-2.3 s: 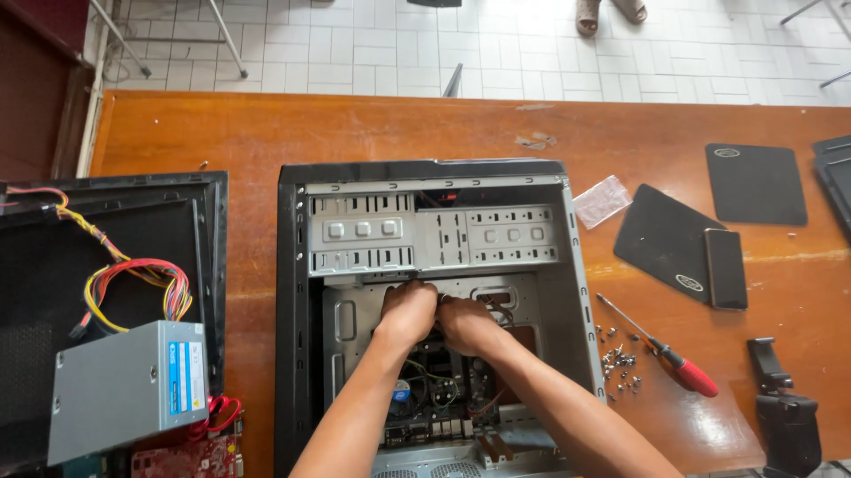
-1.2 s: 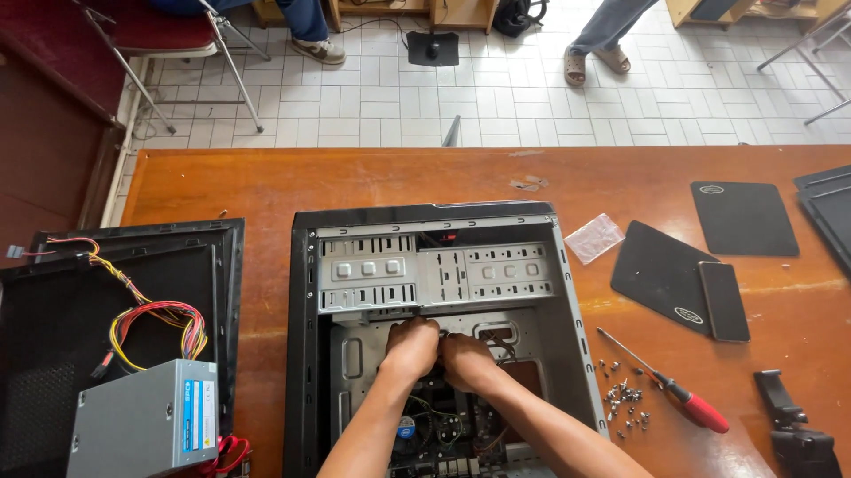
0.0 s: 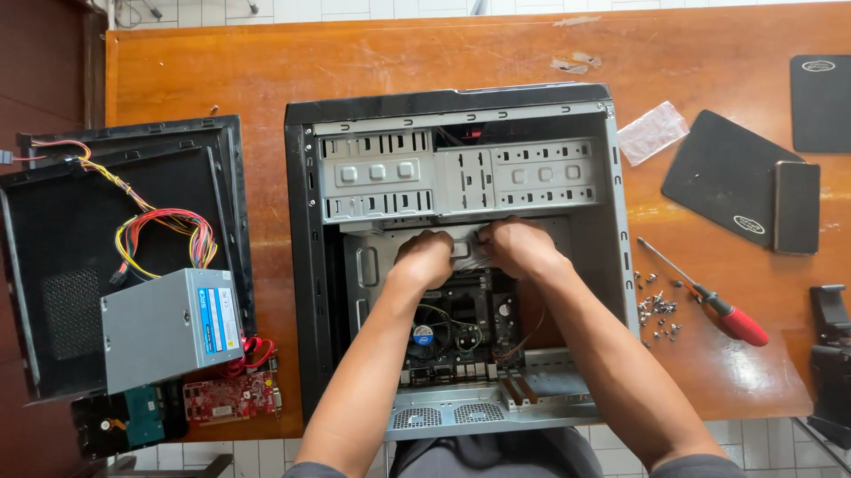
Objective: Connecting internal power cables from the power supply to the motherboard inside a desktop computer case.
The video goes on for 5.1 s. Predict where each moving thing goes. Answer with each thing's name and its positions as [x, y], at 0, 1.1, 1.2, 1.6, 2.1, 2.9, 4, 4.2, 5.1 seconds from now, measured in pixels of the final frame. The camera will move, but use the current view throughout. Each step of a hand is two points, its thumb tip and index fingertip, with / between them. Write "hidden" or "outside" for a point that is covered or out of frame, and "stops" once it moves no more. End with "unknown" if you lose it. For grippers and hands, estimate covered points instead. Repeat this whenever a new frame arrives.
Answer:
left hand: [450, 263]/[450, 254] [450, 268]/[447, 279] [449, 268]/[446, 279] [450, 269]/[449, 280] [449, 270]/[449, 280] [463, 271]/[450, 275] [450, 260]/[456, 260] [450, 267]/[453, 266] [474, 276]/[466, 269]

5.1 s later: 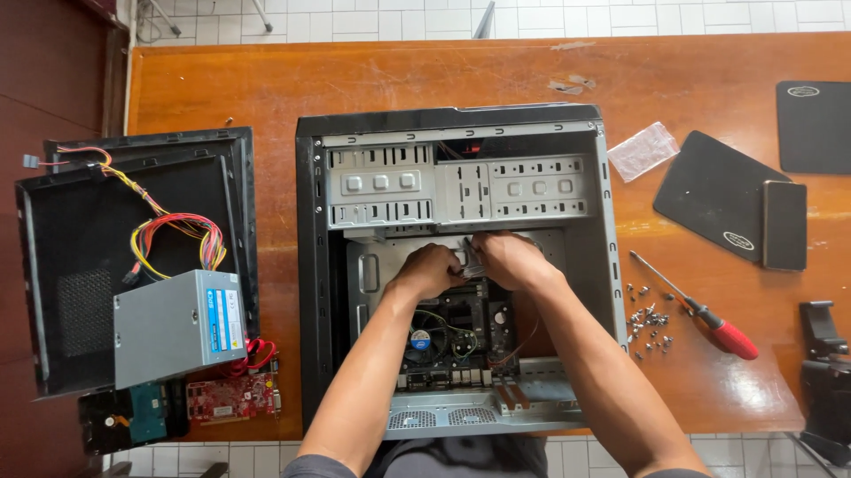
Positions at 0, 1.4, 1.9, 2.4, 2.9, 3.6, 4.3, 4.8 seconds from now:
left hand: [469, 283]/[462, 276] [453, 279]/[455, 274] [455, 278]/[456, 275] [453, 278]/[456, 275] [454, 279]/[458, 274] [458, 281]/[456, 278] [445, 279]/[436, 279] [453, 276]/[448, 279]

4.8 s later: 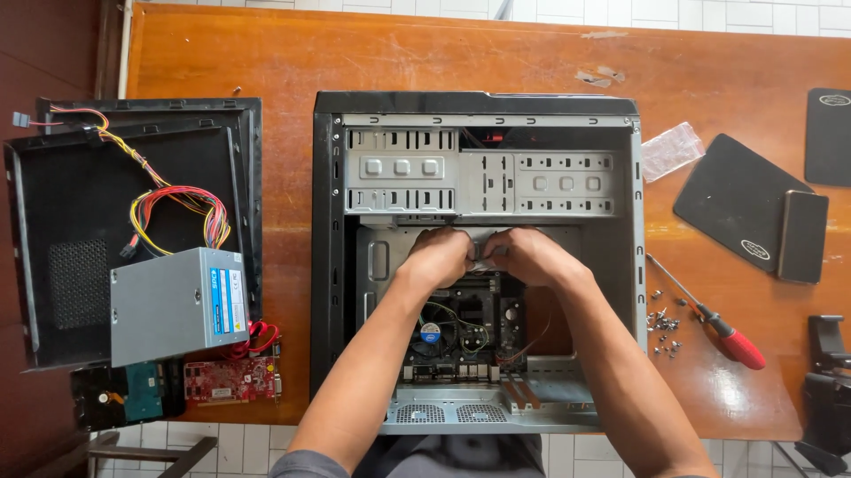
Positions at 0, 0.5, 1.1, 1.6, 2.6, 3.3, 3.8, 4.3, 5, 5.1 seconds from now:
left hand: [469, 270]/[463, 273] [465, 270]/[463, 267] [463, 274]/[464, 266] [463, 270]/[462, 266] [477, 270]/[470, 270] [476, 247]/[475, 240] [473, 248]/[475, 244] [476, 262]/[478, 242] stops

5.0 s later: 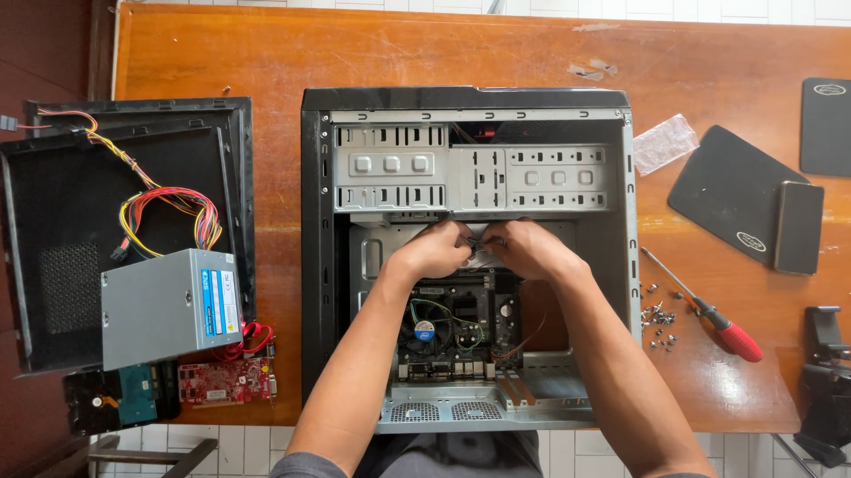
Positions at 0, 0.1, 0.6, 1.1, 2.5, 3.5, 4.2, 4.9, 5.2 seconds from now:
thin dark cable bundle with connectors: [475, 242] [474, 244] [471, 246] [465, 253] stops
left hand: [467, 253]/[470, 239] [467, 253]/[470, 239] [470, 259]/[472, 247] [461, 272]/[459, 263] [467, 268]/[461, 251] [453, 264]/[457, 243] [457, 268]/[457, 242] [460, 269]/[454, 244] [465, 270]/[454, 246]
right hand: [492, 247]/[484, 247] [490, 252]/[482, 249] [485, 262]/[480, 261] [481, 268]/[479, 266] [472, 267]/[476, 268] stops

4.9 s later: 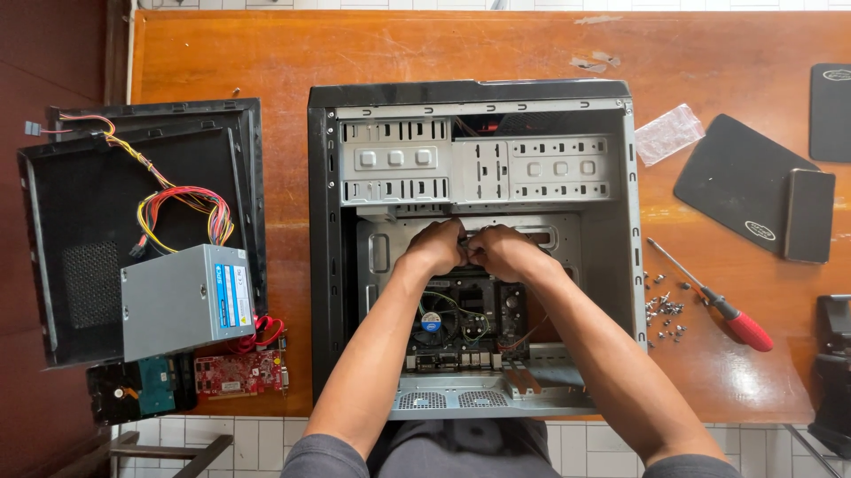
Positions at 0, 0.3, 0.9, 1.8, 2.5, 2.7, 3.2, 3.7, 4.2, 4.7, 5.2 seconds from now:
thin dark cable bundle with connectors: [464, 246] [464, 245] [464, 244] [467, 246] [469, 246] [469, 246] [467, 245] [470, 240] [473, 229] stops
left hand: [465, 260]/[458, 236] [469, 261]/[459, 238] [469, 260]/[459, 240] [468, 257]/[461, 245] [466, 258]/[461, 244] [466, 256]/[460, 244] [460, 258]/[463, 245] [459, 256]/[465, 247] [461, 247]/[466, 225] [465, 241]/[468, 230] [467, 239]/[472, 234]
right hand: [472, 261]/[473, 261] [475, 261]/[474, 260] [475, 259]/[472, 257] [478, 256]/[471, 252] [478, 263]/[475, 261] [479, 261]/[475, 261] [477, 256]/[471, 256] [488, 245]/[480, 248] [492, 240]/[483, 235] stops

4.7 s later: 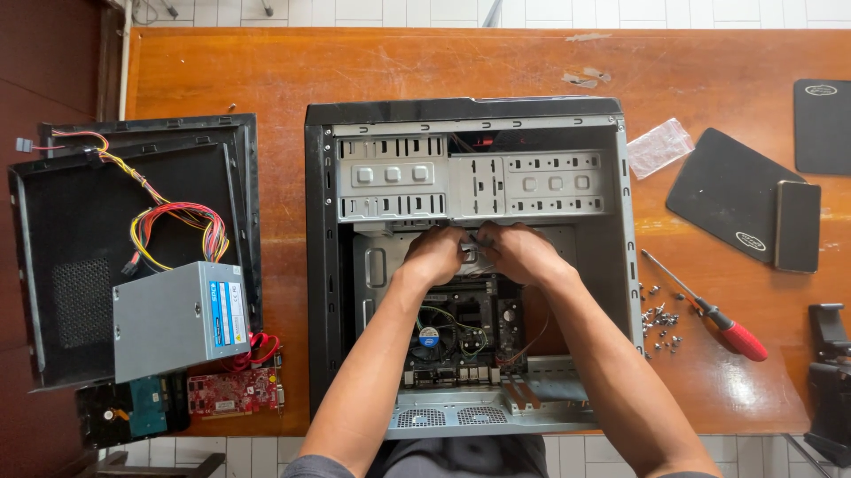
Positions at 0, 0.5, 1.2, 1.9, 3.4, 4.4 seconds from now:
thin dark cable bundle with connectors: [472, 239] [470, 242] [469, 247] [471, 258] [472, 250] [473, 250]
left hand: [462, 255]/[466, 244] [465, 254]/[470, 249] [464, 261]/[467, 255] [461, 268]/[466, 268] [465, 263]/[465, 260] [462, 261]/[465, 260]
right hand: [488, 252]/[482, 242] [489, 248]/[482, 246] [484, 253]/[477, 253] [483, 267]/[479, 268] [491, 255]/[484, 254] [490, 255]/[484, 253]

